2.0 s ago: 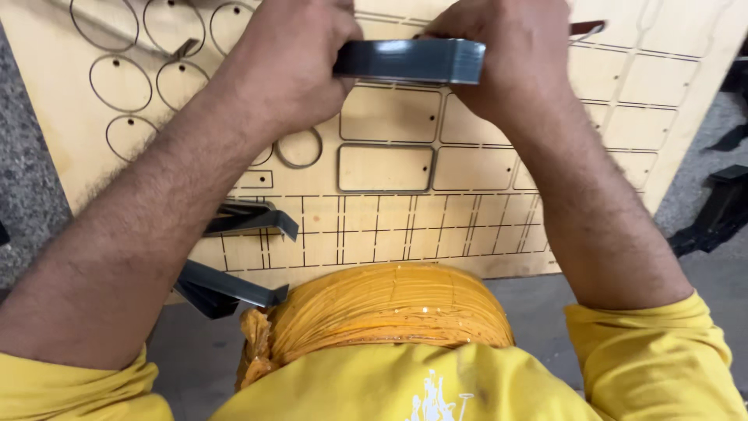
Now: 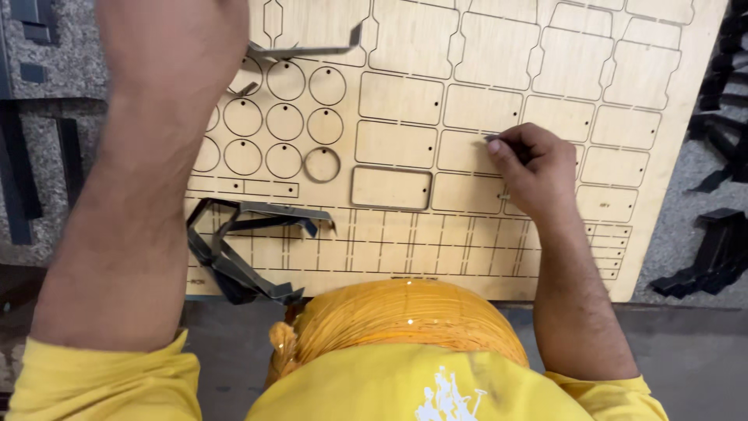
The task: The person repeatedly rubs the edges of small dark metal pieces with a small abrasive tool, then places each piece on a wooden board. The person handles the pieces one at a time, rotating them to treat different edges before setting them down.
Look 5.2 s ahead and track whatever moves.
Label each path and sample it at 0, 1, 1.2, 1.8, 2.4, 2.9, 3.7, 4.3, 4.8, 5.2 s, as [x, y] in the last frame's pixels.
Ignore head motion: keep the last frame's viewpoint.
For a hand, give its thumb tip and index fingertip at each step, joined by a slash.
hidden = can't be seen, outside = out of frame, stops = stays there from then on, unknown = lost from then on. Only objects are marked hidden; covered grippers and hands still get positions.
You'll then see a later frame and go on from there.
thin red-handled tool with string: [505, 143] [458, 94] [472, 84] [477, 91] [476, 92] [477, 91] [479, 92] [483, 81] [546, 83] [545, 85]
bent dark steel strip: hidden [394, 113] [402, 106] [403, 107] [409, 109] [413, 107] [414, 110] [415, 113] [419, 109] [421, 111]
right hand: [493, 143]/[498, 144] [444, 116]/[453, 110] [453, 115]/[456, 112] [459, 110]/[463, 120] [463, 113]/[463, 117] [461, 110]/[464, 114] [466, 111]/[464, 116] [473, 99]/[476, 106] [434, 118]/[447, 106] [431, 117]/[450, 111]

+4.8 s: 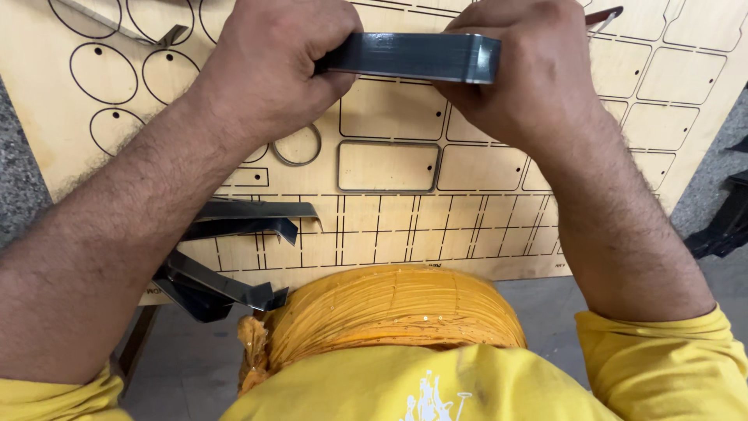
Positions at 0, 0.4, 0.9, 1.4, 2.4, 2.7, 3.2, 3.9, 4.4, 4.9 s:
thin red-handled tool with string: [598, 18] [595, 19] [590, 25] [591, 24] [597, 61] [541, 55] outside stops
bent dark steel strip: [411, 56] [414, 58] [421, 63] [421, 64] [371, 89] [383, 60] [402, 31] [412, 29] stops
left hand: [353, 68]/[336, 58] [358, 69]/[338, 63] [358, 70]/[341, 65] [357, 72]/[340, 68] [332, 106]/[363, 42] [351, 80]/[344, 28] [350, 58]/outside [358, 43]/[355, 14] [353, 38]/[354, 17] [363, 43]/[349, 17]
right hand: [432, 69]/[450, 52] [428, 66]/[454, 59] [429, 73]/[448, 62] [430, 68]/[451, 72] [519, 59]/[541, 37] [500, 41]/[517, 51] [482, 29]/[492, 39] [498, 31]/[491, 33] [495, 28]/[490, 30] [496, 30]/[493, 36]

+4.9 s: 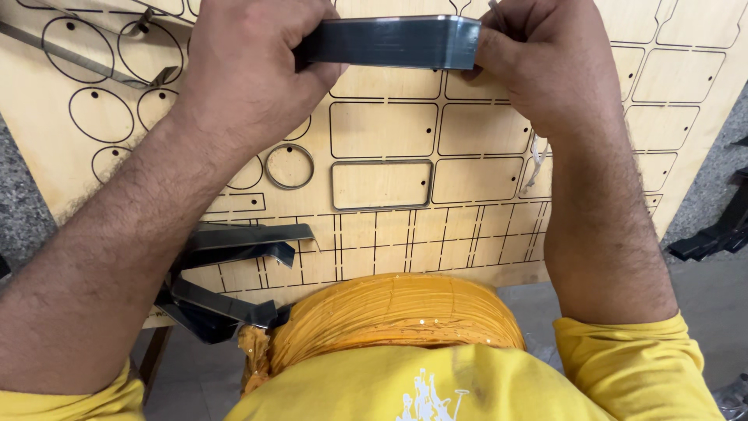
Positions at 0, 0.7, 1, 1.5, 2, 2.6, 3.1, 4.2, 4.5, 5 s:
thin red-handled tool with string: [493, 7] [528, 30] [544, 41] [573, 61] [568, 62] [561, 72] [566, 61] [535, 158] stops
bent dark steel strip: [392, 42] [391, 42] [393, 39] [400, 41] [401, 41] [402, 41] [403, 31] [254, 212] [330, 248] [112, 204]
left hand: [343, 60]/[327, 37] [336, 60]/[319, 47] [335, 58]/[327, 36] [346, 55]/[335, 38] [351, 56]/[338, 34] [360, 55]/[343, 27] [360, 51]/[343, 23] [230, 271]/[235, 257] [300, 292]/[292, 278] [117, 279]/[108, 262]
right hand: [475, 41]/[472, 47] [490, 11]/[485, 13] [468, 54]/[467, 50] [429, 45]/[431, 47] [422, 45]/[421, 44] [429, 41]/[403, 29] [438, 52]/[405, 41] [529, 153]/[535, 157] stops

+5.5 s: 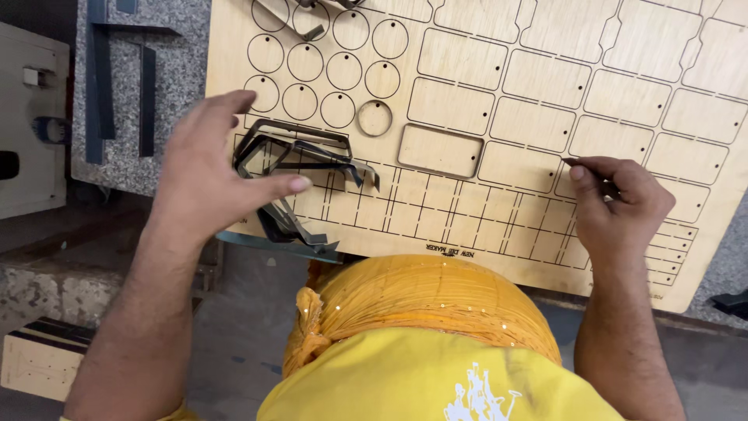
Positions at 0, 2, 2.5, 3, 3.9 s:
thin red-handled tool with string: [587, 170] [567, 205] [558, 202] [568, 199] [582, 77]
bent dark steel strip: hidden outside outside [459, 40] [467, 80]
left hand: [294, 187]/[246, 100] outside unknown
right hand: [579, 167]/[583, 167] [561, 201]/[567, 197] [552, 197]/[558, 191] [558, 192]/[565, 187] [546, 71]/[554, 76]

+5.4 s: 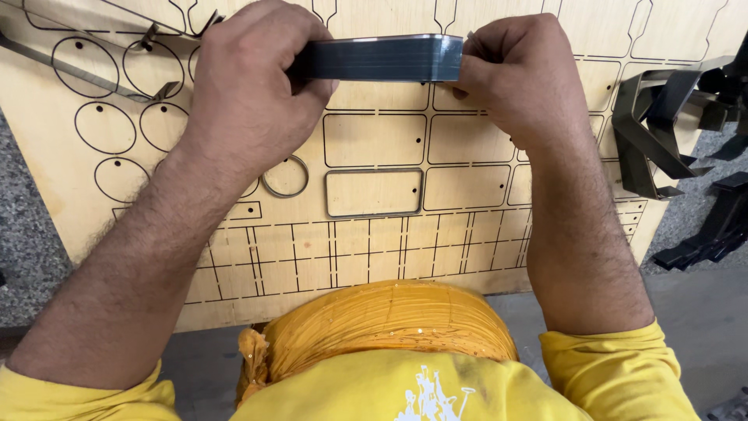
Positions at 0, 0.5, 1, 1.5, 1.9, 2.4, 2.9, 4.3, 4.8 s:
thin red-handled tool with string: [472, 40] [470, 40] [509, 55] [555, 72] [552, 76] [550, 78] [534, 93] hidden hidden
bent dark steel strip: [376, 58] [383, 60] [383, 63] [388, 57] [392, 55] [394, 58] [392, 56] [346, 105] [350, 99]
left hand: [326, 72]/[317, 55] [334, 69]/[315, 60] [345, 75]/[318, 66] [347, 76]/[316, 66] [352, 70]/[320, 62] [354, 71]/[322, 66] [349, 72]/[324, 62] [322, 101]/[316, 80] [307, 106]/[287, 89]
right hand: [445, 64]/[455, 70] [446, 63]/[454, 63] [470, 46]/[469, 31] [416, 58]/[430, 70] [432, 61]/[427, 79] [426, 67]/[416, 75] [431, 61]/[410, 77] [439, 178]/[434, 177] [436, 109]/[438, 105]

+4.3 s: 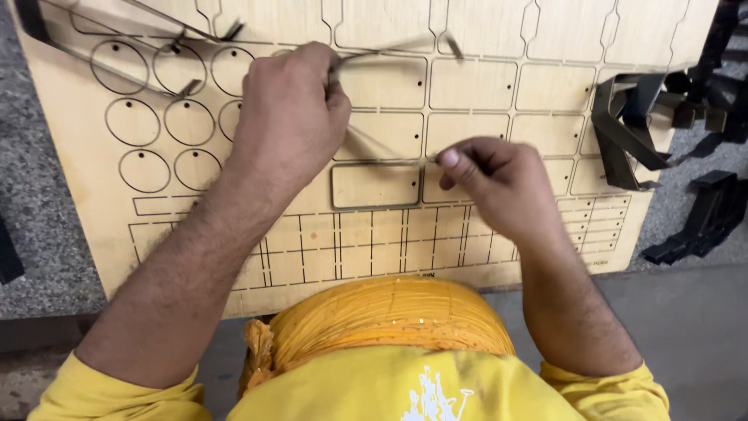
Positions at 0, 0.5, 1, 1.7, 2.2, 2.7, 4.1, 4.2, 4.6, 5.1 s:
thin red-handled tool with string: hidden hidden hidden [470, 70] [473, 70] [468, 69] [550, 41] [543, 40] [531, 46] [525, 51]
bent dark steel strip: [356, 88] [362, 80] [387, 83] [386, 80] [383, 80] [381, 81] [387, 79] [387, 79] [389, 81] [391, 83]
left hand: [335, 84]/[330, 64] [324, 85]/[309, 65] [329, 99]/[334, 59] [327, 97]/[330, 66] [333, 94]/[329, 67] [334, 93]/[335, 72] [335, 90]/[337, 71] stops
right hand: [442, 155]/[437, 157] [438, 92]/[440, 88] [435, 78]/[441, 69] [434, 80]/[439, 75] [434, 80]/[438, 75] [431, 80]/[437, 74] [427, 62]/[414, 57] [421, 75]/[419, 67] [398, 94]/[429, 84] [400, 91]/[424, 85]

